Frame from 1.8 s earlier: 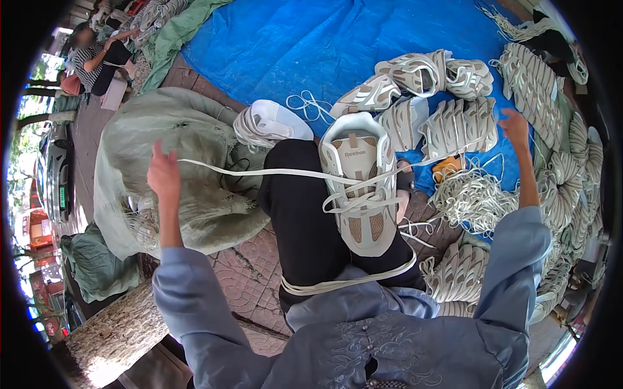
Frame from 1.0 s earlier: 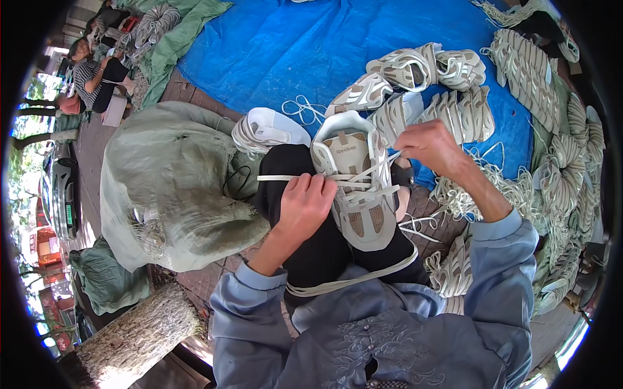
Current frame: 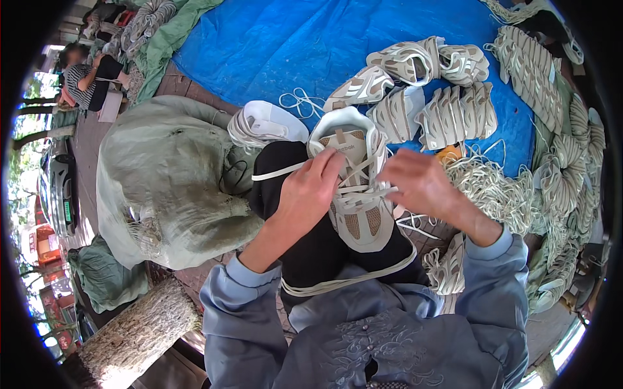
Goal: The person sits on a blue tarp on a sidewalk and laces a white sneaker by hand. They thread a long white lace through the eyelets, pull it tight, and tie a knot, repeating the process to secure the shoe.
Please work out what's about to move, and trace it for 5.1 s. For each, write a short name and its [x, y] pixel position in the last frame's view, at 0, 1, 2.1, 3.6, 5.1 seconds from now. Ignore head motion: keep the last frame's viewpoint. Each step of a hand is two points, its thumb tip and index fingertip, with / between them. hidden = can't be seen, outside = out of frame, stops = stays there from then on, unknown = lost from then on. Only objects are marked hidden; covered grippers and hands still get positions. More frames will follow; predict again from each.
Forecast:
long white shoelace: [354, 182] [355, 182] [347, 185] [353, 182] [335, 192]
left hand: [332, 179]/[338, 160] [338, 164]/[339, 162] [223, 206]/[226, 199] [75, 194]/[77, 187] [322, 185]/[323, 182]
right hand: [394, 180]/[392, 174] [399, 196]/[395, 195] [373, 173]/[379, 171] [537, 81]/[532, 69] [352, 197]/[341, 184]

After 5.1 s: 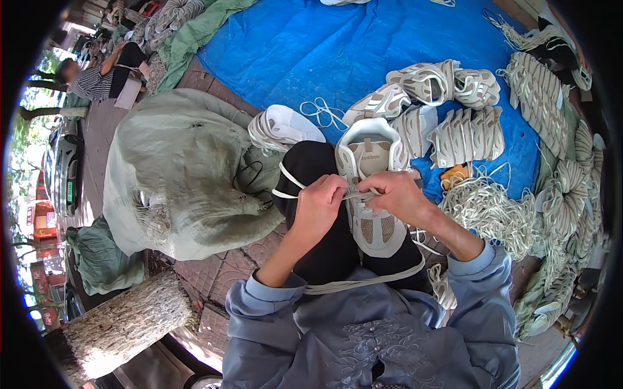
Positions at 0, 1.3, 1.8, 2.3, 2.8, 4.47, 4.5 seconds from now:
white and beige sneaker upper: [373, 188] [362, 188] [357, 189] [362, 190] [365, 190] [376, 188] [376, 188]
long white shoelace: [354, 194] [368, 196] [361, 201] [372, 201] [373, 201] [372, 183] [375, 182]
left hand: [342, 187]/[343, 184] [346, 189]/[342, 188] [342, 195]/[337, 197] [368, 181]/[368, 180] [375, 181]/[374, 181] [188, 130]/[195, 120] [178, 132]/[183, 123]
right hand: [369, 201]/[360, 188] [395, 182]/[393, 178] [385, 192]/[384, 186] [392, 190]/[393, 185] [393, 192]/[396, 190] [431, 125]/[431, 137] [454, 112]/[451, 122]

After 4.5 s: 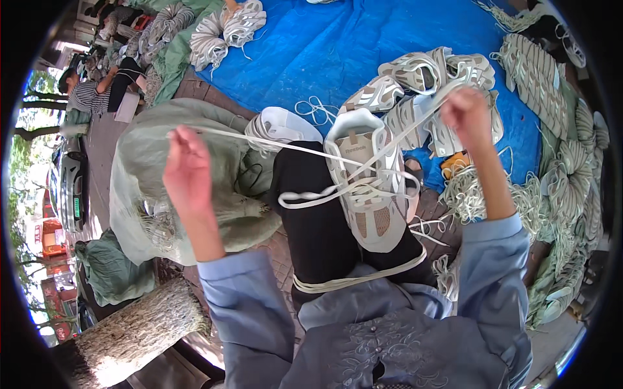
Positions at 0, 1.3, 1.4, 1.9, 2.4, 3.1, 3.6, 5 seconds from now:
left hand: [169, 143]/[173, 135] [332, 181]/[339, 176] [332, 181]/[339, 176] [335, 189]/[343, 177] [333, 187]/[341, 177] [337, 180]/[344, 171] [345, 172]/[345, 167] [257, 135]/[261, 128]
right hand: [440, 97]/[439, 107] [378, 170]/[371, 169] [381, 163]/[375, 163] [411, 145]/[402, 141] [434, 128]/[425, 121] [422, 134]/[415, 131] [395, 188]/[393, 182] [379, 169]/[374, 163]

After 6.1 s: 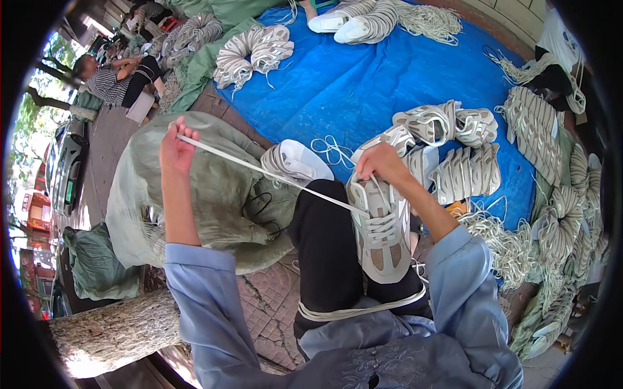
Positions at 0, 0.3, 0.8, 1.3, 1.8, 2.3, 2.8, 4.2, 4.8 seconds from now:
long white shoelace: [373, 219] [377, 223] [384, 222] [385, 214] [381, 229] [374, 232] stops
left hand: [173, 123]/[183, 119] [158, 163]/[164, 159] [109, 171]/[111, 170] [102, 169]/[106, 164] [372, 209]/[378, 203] [357, 216]/[363, 213] [355, 221]/[357, 219] stops
right hand: [364, 170]/[359, 169] [500, 109]/[494, 103] [587, 155]/[584, 148] [572, 143]/[567, 135] [396, 215]/[395, 214] [387, 218]/[388, 217] [379, 221]/[379, 221] [374, 216]/[374, 215] [373, 219]/[375, 214]

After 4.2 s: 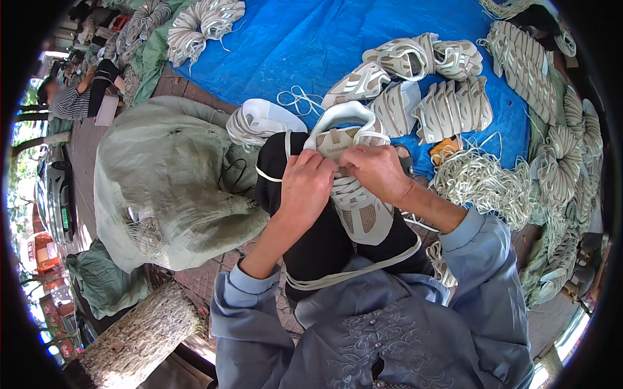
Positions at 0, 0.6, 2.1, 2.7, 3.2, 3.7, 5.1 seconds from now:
long white shoelace: [348, 187] [348, 187] [361, 194] [326, 179] [361, 183] [362, 188] [355, 169]
left hand: [329, 175]/[331, 172] [329, 177]/[330, 174] [349, 191]/[352, 172] [362, 205]/[364, 184] [344, 187]/[353, 175] [347, 172]/[346, 166] [114, 187]/[112, 185]
right hand: [351, 166]/[350, 165] [350, 169]/[351, 164] [353, 170]/[352, 163] [362, 172]/[363, 163] [375, 159]/[378, 156] [364, 162]/[367, 161] [431, 102]/[430, 99]

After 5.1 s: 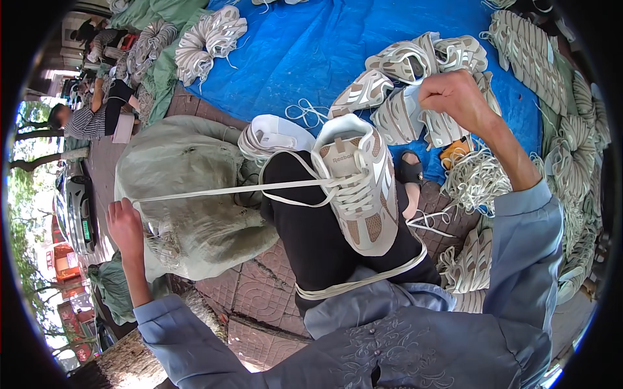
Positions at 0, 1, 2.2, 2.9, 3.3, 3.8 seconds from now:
long white shoelace: [349, 186] [353, 190] [362, 188] [351, 191] [353, 193] [355, 189]
left hand: [132, 209]/[130, 207] [332, 183]/[333, 179] [353, 183]/[352, 169] [343, 174]/[345, 167] [323, 176]/[322, 171] [332, 179]/[331, 180]
right hand: [424, 110]/[423, 107] [393, 191]/[381, 185] [363, 175]/[370, 178] [365, 191]/[364, 186] [382, 193]/[383, 194] [389, 188]/[386, 183]

